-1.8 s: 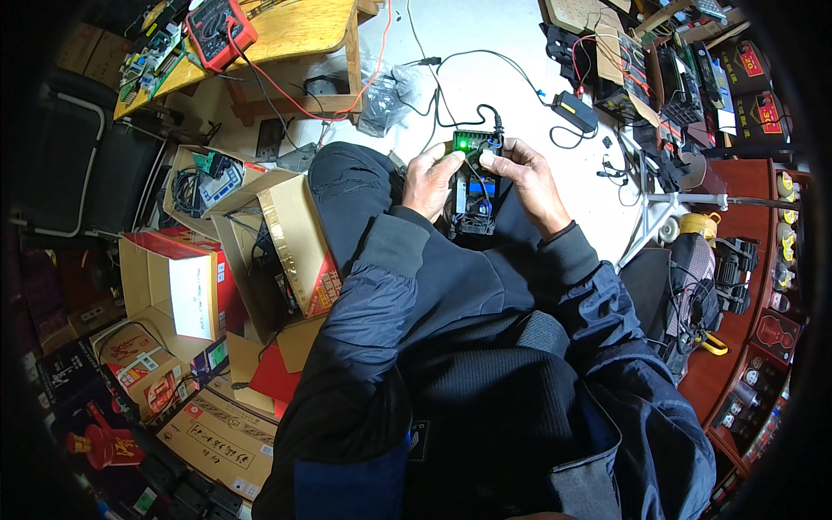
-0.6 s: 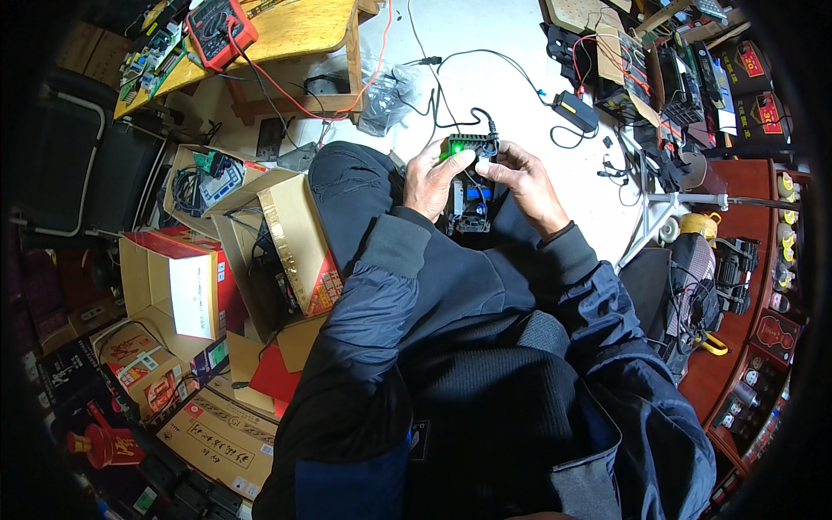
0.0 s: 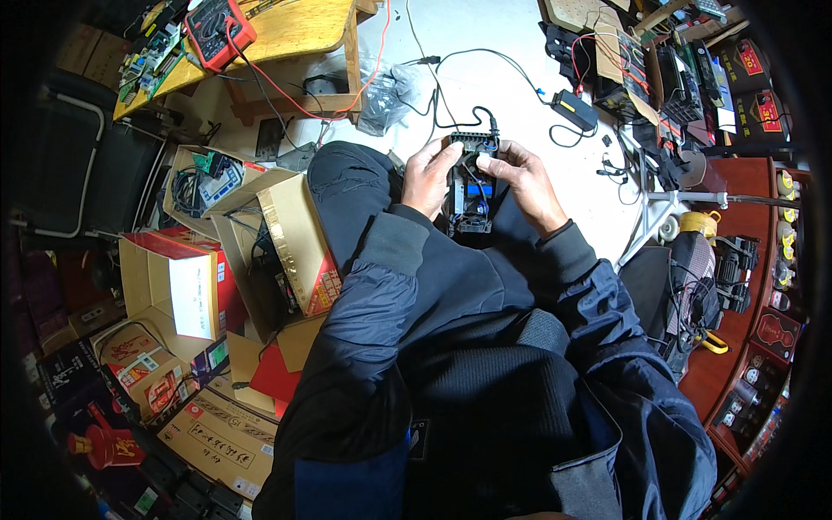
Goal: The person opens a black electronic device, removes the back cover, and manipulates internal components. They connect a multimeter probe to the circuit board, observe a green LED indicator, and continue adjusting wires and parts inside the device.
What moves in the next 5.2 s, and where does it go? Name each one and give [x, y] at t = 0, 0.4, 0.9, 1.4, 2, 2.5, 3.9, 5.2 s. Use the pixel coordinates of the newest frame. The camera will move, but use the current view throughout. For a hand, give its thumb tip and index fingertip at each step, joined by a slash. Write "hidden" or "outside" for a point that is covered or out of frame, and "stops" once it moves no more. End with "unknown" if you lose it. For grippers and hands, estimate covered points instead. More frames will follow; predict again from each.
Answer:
open black charger with circuit board: [473, 183] [471, 184] [494, 174] [492, 171] [482, 159] [474, 160] [473, 161] [496, 162]
left hand: [456, 144]/[467, 139] [454, 146]/[464, 143] [470, 161]/[482, 159] [475, 166]/[484, 157] [466, 159]/[476, 146] [469, 159]/[474, 147] [468, 160]/[474, 145] [473, 160]/[483, 156]
right hand: [485, 161]/[481, 152] [483, 160]/[479, 153] [516, 143]/[499, 146] [511, 147]/[498, 149] [504, 149]/[491, 150] [494, 154]/[485, 148] [496, 149]/[486, 140] [526, 139]/[518, 145]

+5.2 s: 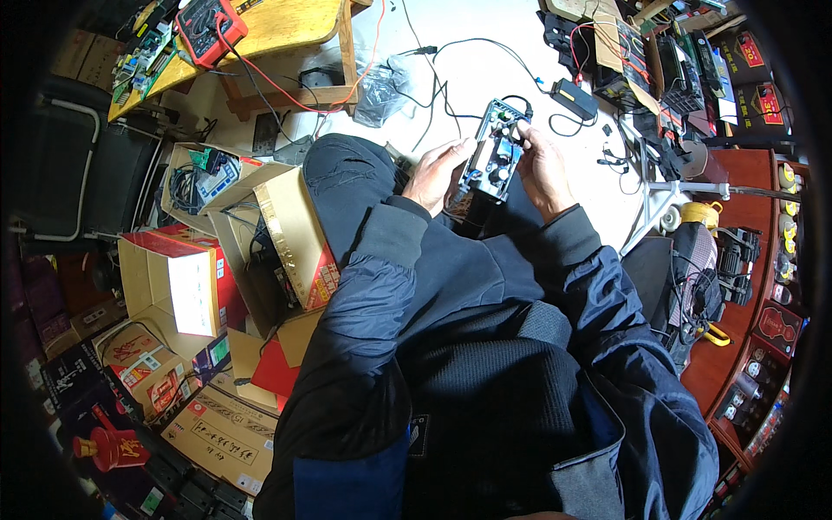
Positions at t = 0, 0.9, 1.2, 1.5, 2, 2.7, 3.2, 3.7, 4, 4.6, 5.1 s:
open black charger with circuit board: [495, 151] [466, 119] [465, 119] [468, 116] [482, 125] [495, 140] [500, 144] [506, 154] [508, 158] stops
left hand: [471, 149]/[482, 145] [450, 136]/[459, 128] [452, 137]/[459, 127] [466, 149]/[466, 124] [475, 171]/[473, 130] [480, 186]/[477, 135] [481, 191]/[484, 140] [485, 197]/[491, 148] [487, 199]/[494, 151] stops
right hand: [525, 128]/[517, 134] [490, 156]/[482, 136] [486, 158]/[483, 138] [484, 162]/[485, 136] [503, 132]/[490, 125] [520, 125]/[512, 111] [527, 127]/[519, 113] [529, 131]/[524, 123] [531, 129]/[529, 128] [532, 129]/[530, 127] [529, 130]/[522, 125]

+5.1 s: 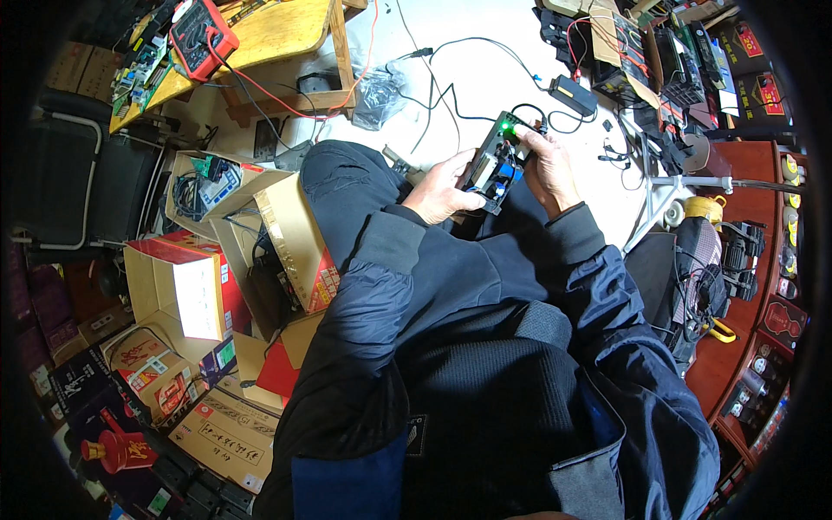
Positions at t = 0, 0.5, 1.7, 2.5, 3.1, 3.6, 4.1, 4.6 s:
open black charger with circuit board: [501, 162] [499, 164] [457, 159] [461, 131] [519, 161] [548, 156] [564, 125] [551, 92]
black charger cord with plug: [530, 107] [530, 107] [549, 69] [612, 160] [560, 228] stops
left hand: [483, 204]/[490, 155] [479, 193]/[488, 152] [419, 219]/[420, 142] [407, 160]/[419, 116] [461, 150]/[475, 128] [439, 99]/[452, 86] [481, 141]/[484, 125] [379, 80]/[379, 64]
right hand: [523, 129]/[516, 125] [525, 132]/[518, 131] [568, 77]/[571, 70] [624, 175]/[622, 180] [576, 207]/[585, 132] [560, 196]/[573, 133] [568, 167]/[595, 122] [553, 123]/[571, 100]

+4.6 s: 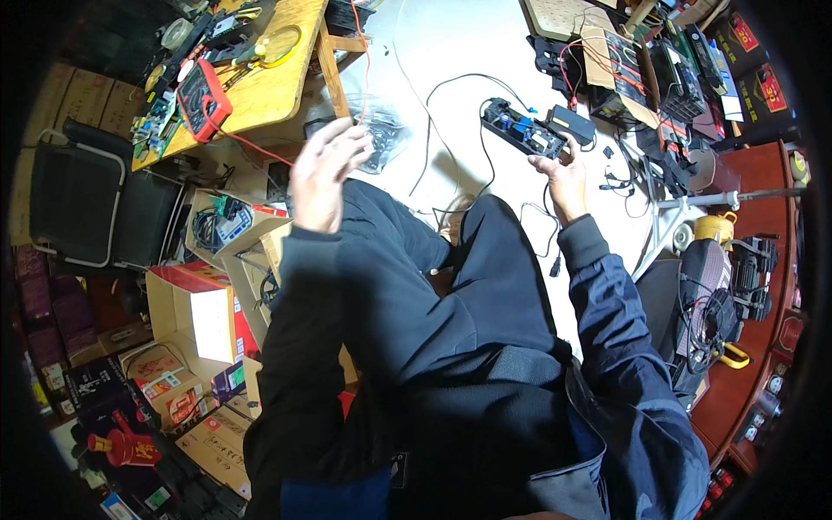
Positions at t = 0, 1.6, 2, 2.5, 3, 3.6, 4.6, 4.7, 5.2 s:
open black charger with circuit board: [524, 131] [445, 105] stops
black charger cord with plug: [555, 260] [553, 203] [577, 253] [553, 243] [468, 176] [418, 267] [344, 228] [340, 225] [338, 222]
red and black multimeter probes with leads: [264, 152] [264, 152] [264, 152] [264, 152] [264, 152] [264, 152] [264, 152] [264, 152] [282, 139]
left hand: [346, 142]/[351, 124] [322, 140]/[329, 127] [323, 140]/[326, 129] [329, 137]/[334, 125] [434, 196]/[434, 170] [443, 247]/[452, 250] [415, 210]/[416, 209] [411, 204]/[413, 205] [416, 194]/[421, 199]
right hand: [534, 161]/[553, 134] [558, 226]/[567, 217] [575, 255]/[588, 260] [556, 249]/[556, 249] [503, 206]/[501, 173] [453, 255]/[449, 236] [453, 222]/[451, 208] [444, 212]/[440, 199] [256, 159]/[276, 134]

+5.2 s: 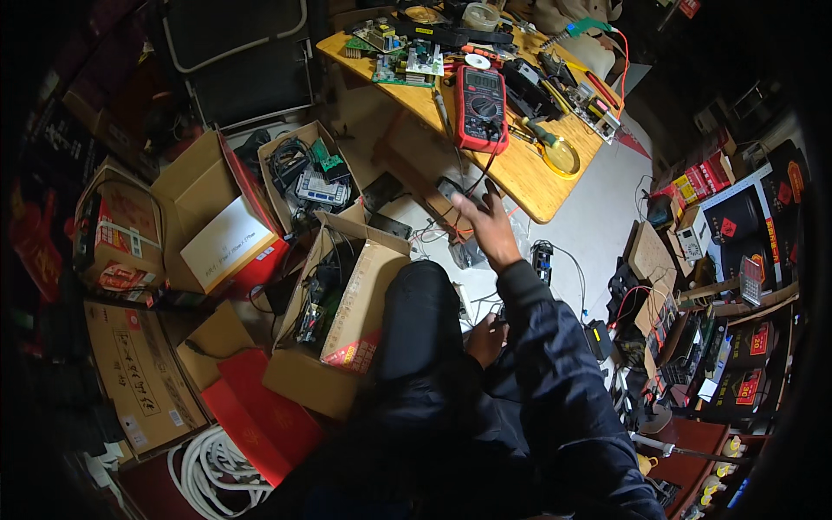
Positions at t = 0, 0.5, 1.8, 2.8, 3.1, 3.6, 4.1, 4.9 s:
black charger cord with plug: [499, 318] [462, 300] [529, 308] [493, 286] [475, 276] [462, 339] [520, 385] [511, 364]
red and black multimeter probes with leads: [471, 195] [511, 257] [552, 290] [587, 369] [569, 401] [585, 386] [538, 383] [572, 382]
left hand: [508, 322]/[505, 326] [481, 298]/[478, 306] [551, 315]/[541, 320] [503, 272]/[500, 287] [489, 253]/[499, 250] [481, 315]/[477, 319] [529, 397]/[525, 397] [527, 376]/[515, 374]
right hand: [462, 199]/[475, 189] [502, 256]/[501, 262] [569, 309]/[567, 303] [592, 358]/[584, 361] [581, 386]/[574, 386] [621, 364]/[608, 355] [563, 363]/[538, 370] [586, 376]/[573, 369]

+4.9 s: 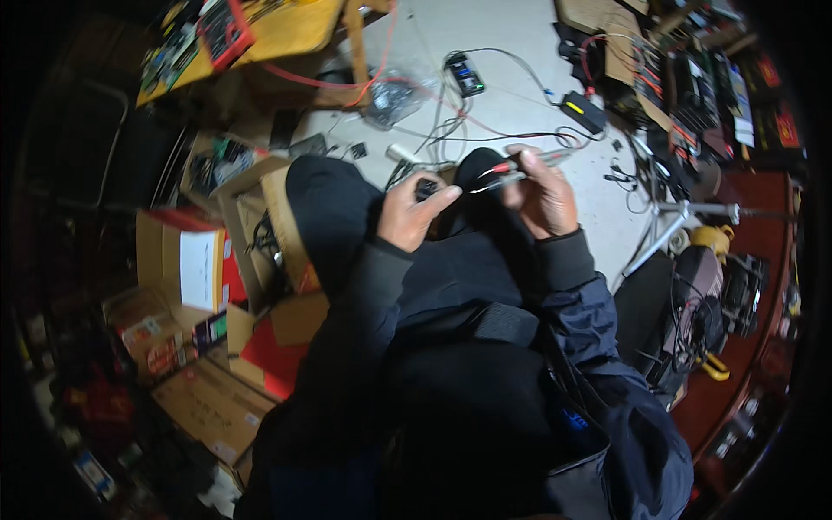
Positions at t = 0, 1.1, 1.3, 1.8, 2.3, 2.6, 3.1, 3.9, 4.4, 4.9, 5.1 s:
black charger cord with plug: [426, 190] [434, 198] [437, 203] [444, 208] [447, 207] stops
red and black multimeter probes with leads: [523, 169] [505, 172] [505, 175] [505, 181] [504, 183] [499, 187] [501, 184] [499, 187] [506, 182] stops
left hand: [453, 192]/[444, 197] [441, 210]/[447, 185] [449, 212]/[449, 188] [471, 218]/[461, 199] [469, 217]/[460, 197] [469, 215]/[460, 200] [469, 215]/[459, 199] [473, 222]/[463, 204] [477, 218]/[458, 206] [478, 218]/[460, 205] [476, 215]/[463, 197]
right hand: [523, 153]/[504, 153] [493, 172]/[483, 159] [492, 175]/[481, 164] [485, 188]/[477, 180] [478, 192]/[475, 185] [475, 193]/[474, 190] [475, 190]/[477, 190] [482, 191]/[482, 194] [484, 189]/[484, 192] [483, 183]/[488, 189] [483, 181]/[486, 186]

